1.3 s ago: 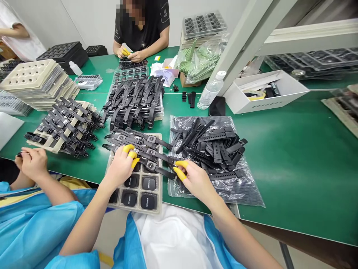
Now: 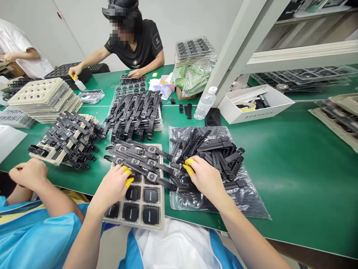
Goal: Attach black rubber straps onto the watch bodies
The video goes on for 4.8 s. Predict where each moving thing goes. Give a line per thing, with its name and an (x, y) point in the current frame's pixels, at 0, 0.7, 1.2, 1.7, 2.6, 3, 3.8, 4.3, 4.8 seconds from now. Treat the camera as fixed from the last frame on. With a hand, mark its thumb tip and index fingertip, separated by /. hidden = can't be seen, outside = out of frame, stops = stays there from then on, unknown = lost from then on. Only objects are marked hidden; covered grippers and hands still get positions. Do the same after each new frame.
black watch body: (136, 178) (163, 173) (172, 184) (171, 185) (173, 182) (172, 184) (171, 186) (166, 185) (171, 183)
black rubber strap: hidden (193, 182) (180, 205) (181, 204) (183, 195) (183, 196) (182, 203) (186, 209) hidden
left hand: (130, 178)/(130, 179) (163, 178)/(166, 170) (164, 186)/(179, 177) (165, 187)/(181, 178) (168, 188)/(178, 175) (167, 189)/(175, 180) (168, 191)/(177, 181) (171, 189)/(169, 183) (168, 185)/(175, 174)
right hand: (189, 166)/(185, 166) (187, 186)/(186, 182) (173, 190)/(171, 196) (173, 191)/(173, 200) (177, 185)/(176, 193) (175, 184)/(177, 194) (174, 188)/(174, 198) (176, 189)/(175, 201) (174, 191)/(175, 200)

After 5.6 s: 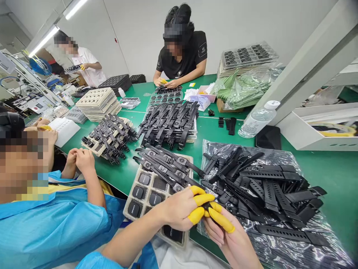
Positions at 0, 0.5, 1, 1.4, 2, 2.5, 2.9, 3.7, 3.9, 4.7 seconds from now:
black watch body: (205, 205) (206, 207) (162, 181) stops
black watch body: (144, 179) (144, 179) hidden hidden hidden (139, 175) (175, 173) (197, 190) (198, 189) (204, 197)
black rubber strap: hidden hidden (179, 194) (173, 190) (174, 193) (174, 193) hidden hidden hidden hidden
black rubber strap: hidden hidden hidden hidden hidden hidden (238, 189) (226, 237) (199, 211) (211, 219)
left hand: (203, 213)/(214, 199) (201, 215)/(216, 200) (147, 178)/(155, 179) (148, 170)/(151, 170) (139, 181)/(142, 180) (138, 179)/(142, 174) (179, 178)/(171, 173) (202, 203)/(198, 192) (197, 200)/(198, 192) (192, 202)/(212, 193)
right hand: (212, 207)/(209, 219) (213, 210)/(206, 213) (188, 204)/(184, 200) (176, 197)/(175, 194) (218, 190)/(212, 186) (220, 193)/(215, 192) (235, 186)/(231, 184) (221, 218)/(208, 231) (189, 222)/(198, 214) (206, 209)/(201, 210)

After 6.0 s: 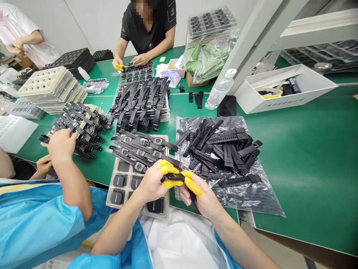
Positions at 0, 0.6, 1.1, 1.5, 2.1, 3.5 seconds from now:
black watch body: (173, 176) (176, 171) (178, 174) (180, 180) (153, 168) (139, 163)
black rubber strap: (192, 197) (185, 193) (187, 188) (183, 184) (178, 177) (148, 169)
beige compartment tray of watches: (139, 174) (139, 174) (139, 174) (139, 174) (139, 174) (155, 170)
left hand: (178, 181)/(179, 174) (170, 175)/(181, 164) (171, 178)/(186, 166) (179, 186)/(187, 173) (150, 174)/(157, 165) (130, 172)/(128, 165)
right hand: (185, 177)/(179, 182) (178, 179)/(177, 184) (181, 177)/(181, 181) (182, 179)/(184, 185) (175, 183)/(174, 181) (180, 204)/(174, 190)

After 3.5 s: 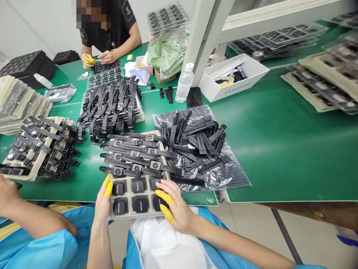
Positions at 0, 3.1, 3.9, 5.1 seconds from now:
black watch body: (156, 185) (176, 181) (171, 179) (172, 177)
black rubber strap: hidden (184, 188) (192, 196) (185, 196)
left hand: (113, 184)/(112, 176) (175, 187)/(183, 172) (174, 183)/(175, 176) (165, 180)/(180, 169)
right hand: (165, 204)/(156, 192) (184, 179)/(187, 193) (183, 177)/(176, 183) (175, 181)/(176, 187)

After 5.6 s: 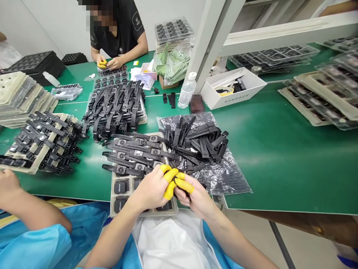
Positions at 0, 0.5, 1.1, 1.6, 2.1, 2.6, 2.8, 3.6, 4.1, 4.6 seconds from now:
black watch body: (174, 180) (177, 181) (177, 180) (158, 184) (159, 181) stops
black watch body: (138, 183) (138, 183) (138, 183) (138, 183) (138, 183) (145, 187) (148, 189) (163, 197) (161, 201) (164, 198)
black rubber strap: (186, 194) (187, 191) (187, 187) (172, 188) (175, 185) (175, 185) (175, 185) (175, 185) (175, 185) hidden
black rubber strap: hidden hidden hidden hidden (196, 181) (191, 180) (195, 179) (179, 221) (171, 216) (180, 215)
left hand: (172, 186)/(180, 172) (173, 187)/(184, 175) (174, 187)/(184, 169) (138, 176)/(145, 178) (136, 180)/(139, 176) (136, 188)/(134, 186) (137, 187)/(134, 186) (158, 199)/(169, 188) (156, 205)/(169, 194) (162, 207)/(169, 188)
right hand: (176, 179)/(175, 184) (179, 179)/(179, 186) (178, 184)/(176, 182) (182, 190)/(176, 189) (197, 183)/(194, 177) (198, 183)/(198, 181) (205, 183)/(202, 184) (167, 203)/(165, 211) (165, 206)/(165, 214) (169, 196)/(167, 200)

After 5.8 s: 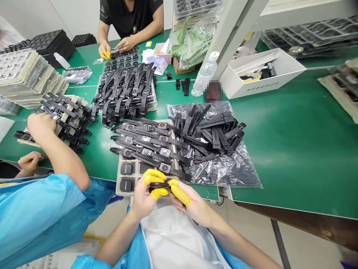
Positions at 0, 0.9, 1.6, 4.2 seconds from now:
black watch body: (159, 185) (166, 188) (168, 188) hidden
black rubber strap: (176, 193) (170, 206) (175, 206) hidden
left hand: (165, 190)/(163, 182) (158, 190)/(172, 176) (164, 195)/(174, 178) unknown
right hand: (173, 186)/(170, 196) (166, 192)/(166, 197) (173, 185)/(169, 192) (217, 154)/(213, 153)

